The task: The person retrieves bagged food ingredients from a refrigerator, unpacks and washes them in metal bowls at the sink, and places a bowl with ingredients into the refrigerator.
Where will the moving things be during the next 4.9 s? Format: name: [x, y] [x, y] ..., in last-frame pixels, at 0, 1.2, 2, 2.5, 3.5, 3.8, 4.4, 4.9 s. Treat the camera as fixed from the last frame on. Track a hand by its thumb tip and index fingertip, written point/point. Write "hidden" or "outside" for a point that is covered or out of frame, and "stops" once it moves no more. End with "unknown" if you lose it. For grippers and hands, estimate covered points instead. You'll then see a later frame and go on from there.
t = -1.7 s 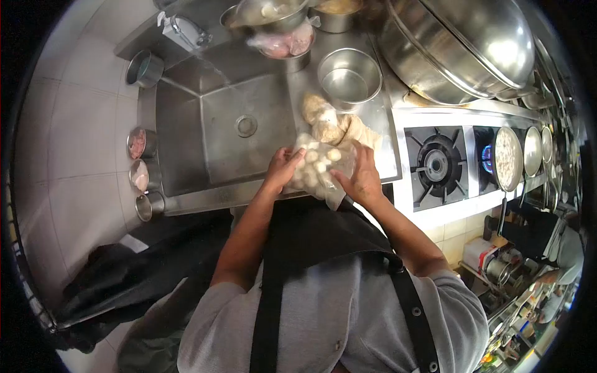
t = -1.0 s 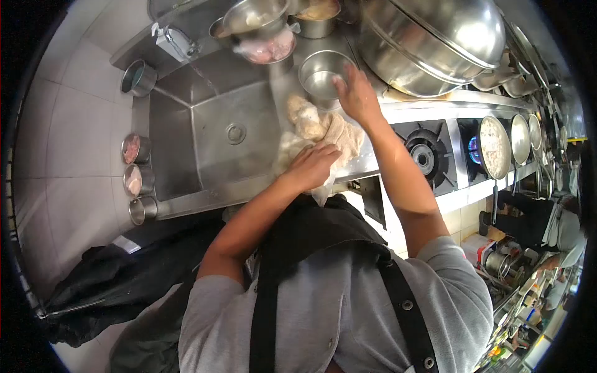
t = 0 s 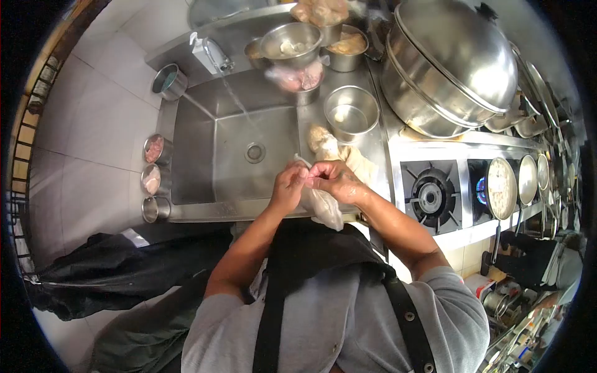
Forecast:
clear plastic fish ball bag with red label: [318, 198] [334, 200] [344, 104] [352, 95] [348, 86] [346, 85] [349, 78] [344, 70]
left hand: [310, 172]/[308, 178] [295, 187]/[271, 184] [317, 96]/[340, 99] [346, 102]/[343, 91] [346, 87]/[338, 67] [349, 83]/[346, 74] [352, 77]/[345, 65] [327, 64]/[336, 62]
right hand: [308, 178]/[310, 181] [313, 202]/[331, 194] [371, 88]/[360, 91] [376, 88]/[368, 89] [374, 88]/[378, 89] [354, 99]/[368, 82] [364, 90]/[374, 80] [368, 89]/[379, 73]

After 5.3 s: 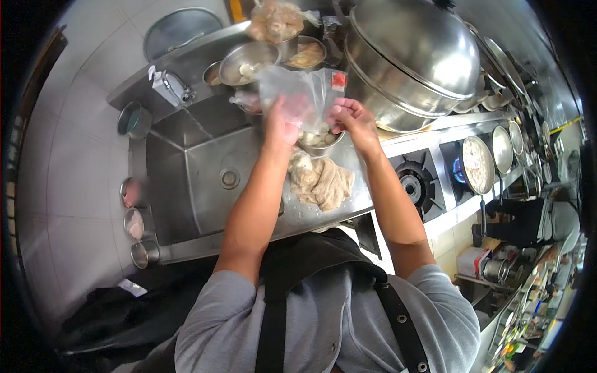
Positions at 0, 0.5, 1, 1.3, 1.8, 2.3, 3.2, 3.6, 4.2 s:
clear plastic fish ball bag with red label: [300, 93] [208, 242] [267, 300] [265, 299] hidden hidden hidden hidden hidden
straight-sided steel pot: [320, 138] [320, 138] [320, 138] [318, 130] [308, 115] [191, 127] [199, 117] [203, 120] [199, 122]
left hand: [280, 94]/[291, 90] [193, 247]/[193, 237] [265, 307]/[252, 305] [231, 289]/[225, 288] [226, 164]/[218, 151] [189, 141]/[186, 136] [188, 130]/[181, 121] [193, 135]/[186, 123] [188, 136]/[184, 125]
right hand: [337, 106]/[336, 101] [345, 155]/[343, 154] [346, 158]/[343, 156] [334, 132]/[336, 144] [336, 123]/[334, 125] [196, 130]/[199, 113] [187, 126]/[186, 110] [188, 124]/[201, 107] [191, 126]/[197, 112]

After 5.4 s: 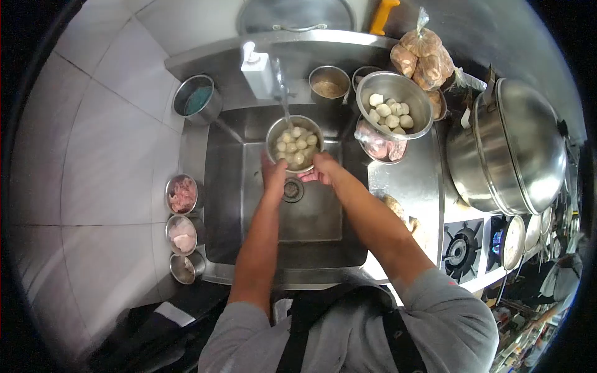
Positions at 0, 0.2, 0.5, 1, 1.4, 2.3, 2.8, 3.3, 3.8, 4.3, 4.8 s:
straight-sided steel pot: [294, 145] [295, 146] [291, 150] [297, 155] [295, 169] [302, 148] [299, 142] [300, 144] [308, 139] [307, 140] [302, 141]
wide steel mixing bowl: [394, 105] [394, 105] [394, 105] [394, 105] [394, 105] [394, 105] [394, 105] [395, 104] [377, 102] [324, 98] [322, 92]
left hand: [278, 159]/[266, 148] [292, 155]/[283, 131] [301, 153]/[293, 133] [309, 154]/[292, 139] [306, 168]/[289, 158] [301, 119]/[294, 111] [283, 150]/[290, 145] [290, 152]/[291, 146] [293, 150]/[293, 141] [295, 145]/[298, 141] [293, 150]/[291, 144]
right hand: [308, 155]/[299, 158] [308, 152]/[301, 155] [305, 159]/[298, 164] [309, 164]/[304, 171] [313, 189]/[333, 167] [311, 159]/[305, 160] [321, 147]/[317, 161] [409, 119]/[383, 139] [381, 135]/[368, 141] [348, 134]/[355, 126] [343, 127]/[345, 122]

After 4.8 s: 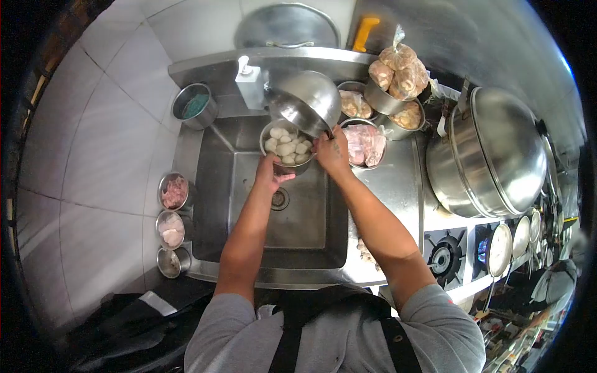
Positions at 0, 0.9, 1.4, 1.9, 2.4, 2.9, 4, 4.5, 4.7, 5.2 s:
straight-sided steel pot: [286, 146] [272, 144] [273, 139] [361, 180] [403, 181] [403, 171] stops
wide steel mixing bowl: [306, 103] [419, 218] [438, 246] [449, 258] [446, 267] [397, 216] [373, 226] [429, 252] [414, 256] [425, 256]
left hand: [277, 155]/[277, 150] [267, 149]/[266, 149] [270, 153]/[269, 144] [340, 191]/[342, 181] [394, 182]/[389, 178] [376, 212]/[380, 202] [252, 181]/[254, 182] [308, 196]/[304, 193] [370, 222]/[362, 212] [377, 231]/[374, 220]
right hand: [323, 134]/[325, 129] [416, 243]/[406, 243] [436, 270]/[427, 270] [449, 283]/[440, 283] [445, 293]/[436, 293] [410, 251]/[407, 242] [387, 246]/[379, 253] [434, 271]/[425, 279] [430, 272]/[420, 282] [449, 258]/[454, 251]

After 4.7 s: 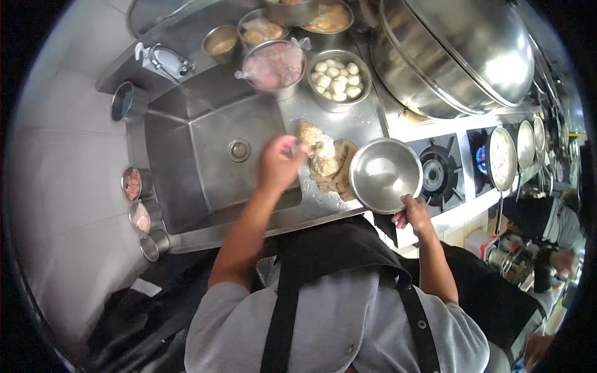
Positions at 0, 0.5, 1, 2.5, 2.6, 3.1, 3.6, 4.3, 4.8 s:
small steel cup: [222, 43] [222, 43] [222, 43] [296, 127] [299, 125] [293, 126] [403, 178] [424, 200] [437, 190]
knotted plastic bag of chopped beige food: [318, 148] [315, 148] [298, 164] [334, 127] stops
left hand: [303, 147]/[292, 138] [317, 154]/[309, 143] [233, 110]/[239, 112] [283, 128]/[283, 130] [284, 127]/[283, 129] [271, 126]/[268, 129] [371, 140]/[364, 142] [368, 158]/[364, 151] [361, 155]/[355, 151]
right hand: [405, 193]/[398, 206] [417, 172]/[425, 163] [290, 160]/[297, 152] [308, 125]/[308, 115] [312, 128]/[312, 118] [305, 148]/[328, 114] [436, 189]/[417, 164] [400, 208]/[425, 174] [436, 192]/[447, 169]

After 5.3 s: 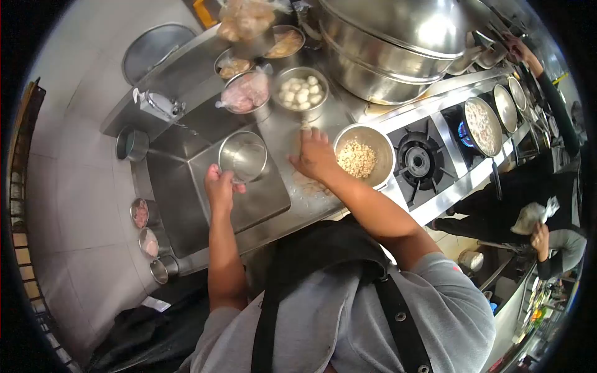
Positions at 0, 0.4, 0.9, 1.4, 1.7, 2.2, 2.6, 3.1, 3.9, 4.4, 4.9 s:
small steel cup: [243, 157] [258, 147] [260, 148] [264, 149] [264, 149] [264, 149] [264, 149] [264, 149] [264, 149] [264, 149] [242, 151]
knotted plastic bag of chopped beige food: [309, 136] [299, 124] [304, 117] [274, 155] [261, 173] [271, 190] [271, 202] [280, 214] [267, 178] [260, 184] [223, 222]
left hand: [233, 166]/[230, 164] [253, 153]/[248, 154] [286, 136]/[277, 129] [250, 160]/[250, 148] [255, 163]/[250, 154] [262, 193]/[255, 175] [262, 198]/[253, 189] [265, 205]/[249, 201] [242, 173]/[243, 165] [243, 168]/[242, 162] [206, 214]/[205, 210]
right hand: [290, 149]/[300, 128] [292, 140]/[304, 107] [285, 142]/[321, 105] [270, 166]/[280, 131] [262, 170]/[256, 156] [260, 169]/[267, 176] [263, 196]/[262, 185] [267, 209]/[265, 195] [237, 117]/[235, 111] [249, 177]/[258, 144] [261, 165]/[261, 163]

